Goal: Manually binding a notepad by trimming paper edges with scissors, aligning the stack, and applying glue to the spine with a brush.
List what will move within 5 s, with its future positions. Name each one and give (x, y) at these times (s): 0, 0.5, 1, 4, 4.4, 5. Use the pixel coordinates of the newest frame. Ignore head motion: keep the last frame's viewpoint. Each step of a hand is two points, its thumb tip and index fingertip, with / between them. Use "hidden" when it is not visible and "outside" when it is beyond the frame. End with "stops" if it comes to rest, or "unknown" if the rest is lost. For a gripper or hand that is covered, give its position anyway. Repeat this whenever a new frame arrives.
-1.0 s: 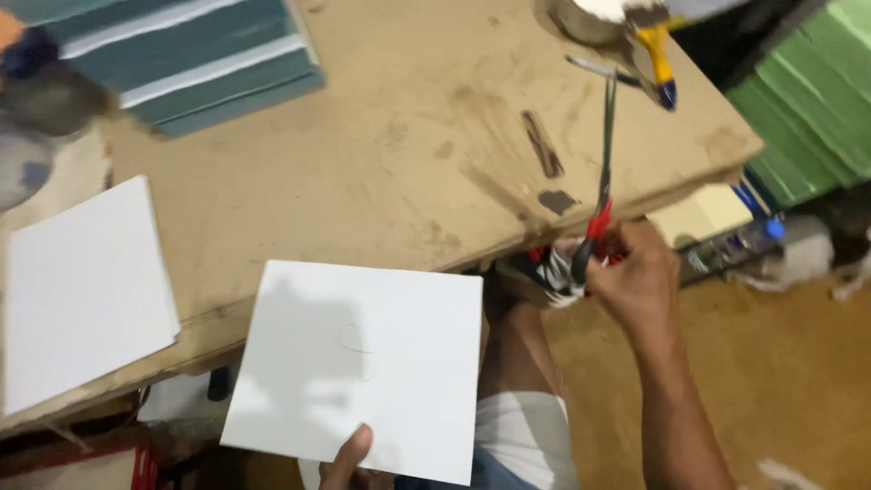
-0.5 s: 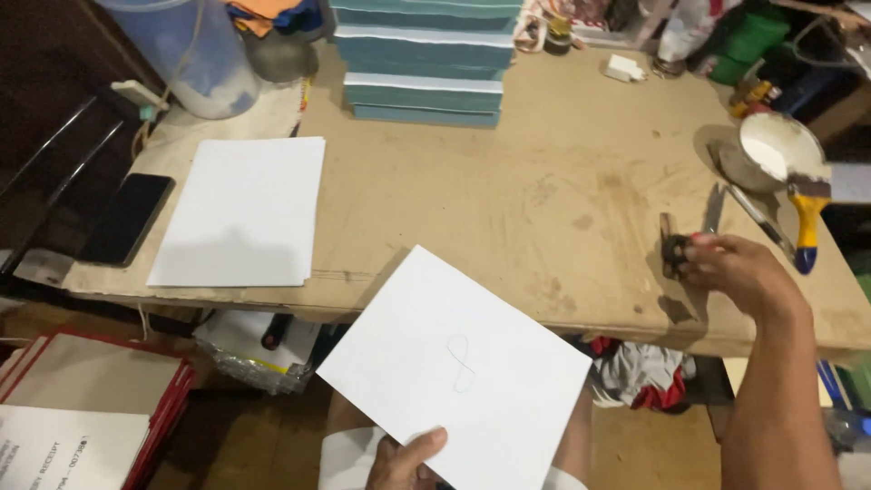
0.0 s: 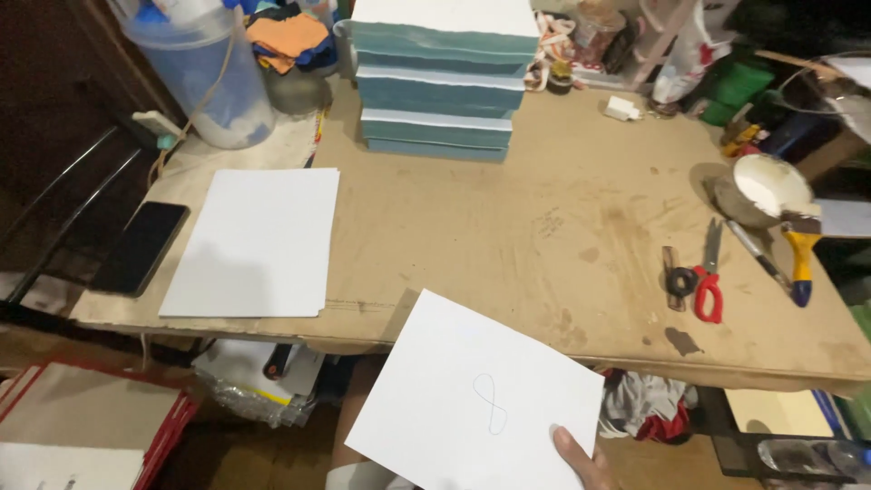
paper stack with light blue spine: (479, 402) (519, 445) (534, 247) hidden hidden (498, 264)
yellow and blue handled brush: (802, 249) (802, 249) (802, 249) (859, 218) (846, 250) (580, 203)
right hand: (556, 431)/(568, 431) (602, 466)/(601, 452) (621, 269)/(635, 230) (845, 215)/(850, 224) (861, 251)/(852, 251) (571, 220)/(570, 204)

